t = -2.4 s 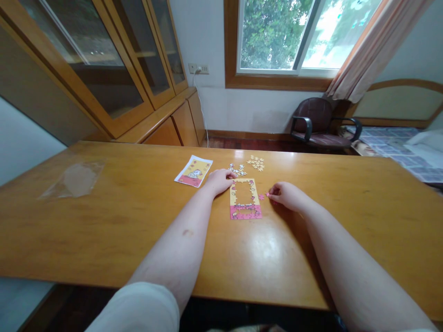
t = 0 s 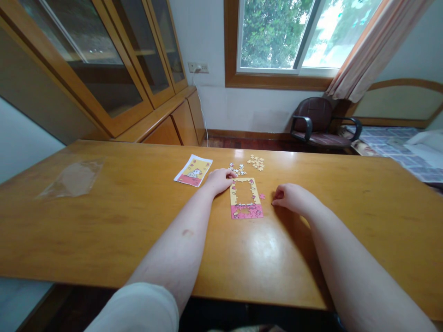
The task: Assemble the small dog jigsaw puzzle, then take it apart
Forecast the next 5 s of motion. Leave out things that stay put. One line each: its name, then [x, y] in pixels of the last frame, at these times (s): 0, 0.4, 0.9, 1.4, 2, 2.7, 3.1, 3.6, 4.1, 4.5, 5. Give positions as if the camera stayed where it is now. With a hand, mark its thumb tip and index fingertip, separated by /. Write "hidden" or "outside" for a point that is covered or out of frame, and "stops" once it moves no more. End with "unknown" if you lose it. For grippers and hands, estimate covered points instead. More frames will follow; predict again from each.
pink puzzle piece: [273, 200] [271, 200] [272, 199] [272, 208] [250, 209] [242, 212] [240, 212] stops
right hand: [275, 202]/[276, 200] [270, 203]/[276, 206] [273, 201]/[275, 200] [274, 213]/[273, 209] [250, 211]/[248, 210] [241, 218]/[245, 221] [241, 218]/[242, 221] [239, 218]/[237, 216] stops

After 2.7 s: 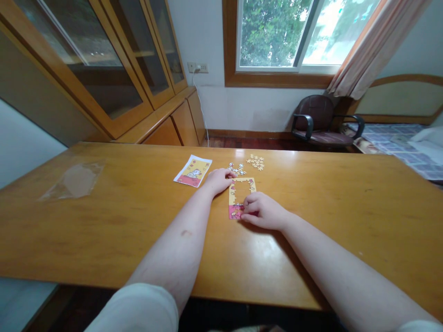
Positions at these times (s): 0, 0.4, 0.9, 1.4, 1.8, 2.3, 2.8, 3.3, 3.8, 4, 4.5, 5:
pink puzzle piece: hidden hidden hidden hidden hidden hidden hidden [261, 196] [262, 198] [262, 200] [262, 203] [255, 208]
right hand: [241, 218]/[245, 221] [241, 218]/[242, 221] [239, 218]/[237, 216] [239, 219]/[237, 216] [239, 218]/[237, 216] [239, 217]/[236, 214] [252, 195]/[248, 195] [261, 196]/[261, 194] [261, 199]/[262, 197] [261, 201]/[262, 201] [264, 206]/[262, 203] [256, 213]/[250, 206]

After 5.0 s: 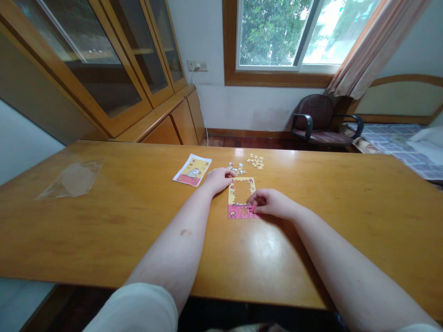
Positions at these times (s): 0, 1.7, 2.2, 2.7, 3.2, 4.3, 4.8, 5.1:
pink puzzle piece: [254, 207] [248, 211] [245, 211] [245, 210] [246, 212] hidden hidden hidden
bunch of white puzzle pieces: [237, 169] [237, 169] [237, 169] [237, 169] [237, 169] [234, 171] [250, 179] [254, 181]
left hand: [230, 181]/[235, 178] [230, 181]/[235, 178] [230, 181]/[234, 177] [230, 180]/[234, 177] [224, 172]/[227, 167] [229, 177]/[223, 162] [229, 179]/[227, 166] [228, 178]/[228, 168]
right hand: [255, 213]/[249, 206] [251, 211]/[258, 220] [248, 214]/[243, 215] [249, 208]/[245, 211] [253, 190]/[252, 188] [226, 177]/[224, 167] [245, 180]/[242, 171] [254, 190]/[251, 176]

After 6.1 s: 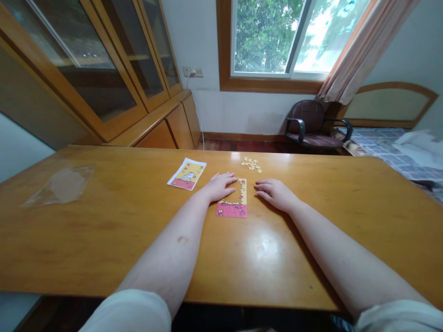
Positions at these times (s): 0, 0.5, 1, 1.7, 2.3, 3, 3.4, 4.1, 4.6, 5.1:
bunch of white puzzle pieces: [258, 189] [262, 187] [267, 188] [272, 190] stops
white puzzle piece: hidden hidden hidden hidden [262, 185] [263, 186] [243, 185] [235, 197] stops
left hand: [235, 189]/[238, 179] [225, 182]/[232, 182] stops
right hand: [257, 192]/[253, 190] [263, 182]/[261, 182] [270, 175]/[266, 177] [265, 185]/[264, 186] [262, 189]/[261, 188] [261, 190]/[263, 188] [245, 188]/[241, 185] [238, 198]/[237, 197] [235, 201]/[232, 202] [236, 200]/[233, 202]

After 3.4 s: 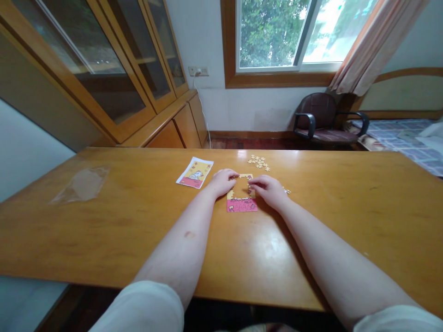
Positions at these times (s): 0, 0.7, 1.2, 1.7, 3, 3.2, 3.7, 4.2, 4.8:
bunch of white puzzle pieces: [284, 191] [284, 191] [284, 191] [284, 191] [284, 191] [284, 191] [276, 187] [265, 183] [263, 182]
white puzzle piece: [250, 184] [242, 195] stops
right hand: [252, 186]/[248, 183] [245, 196]/[244, 195] [242, 199]/[239, 201] [243, 198]/[240, 200] [248, 197]/[242, 199] [247, 196]/[242, 198] [256, 183]/[270, 173] [268, 168]/[260, 169] [271, 166]/[270, 168]

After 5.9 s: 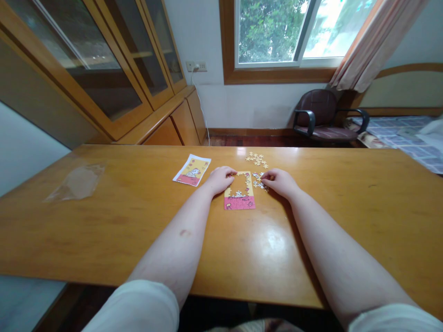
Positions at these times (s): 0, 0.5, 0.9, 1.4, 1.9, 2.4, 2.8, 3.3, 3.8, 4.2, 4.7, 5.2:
white puzzle piece: [256, 185] [256, 184] [256, 183] [239, 195] [238, 196] [236, 196] [241, 195] [234, 194] stops
right hand: [264, 181]/[262, 181] [256, 185]/[254, 182] [256, 185]/[258, 185] [240, 198]/[239, 199] [239, 198]/[239, 200] [238, 201]/[238, 200] [239, 201]/[244, 204] [238, 202]/[236, 201] [238, 203]/[235, 198] stops

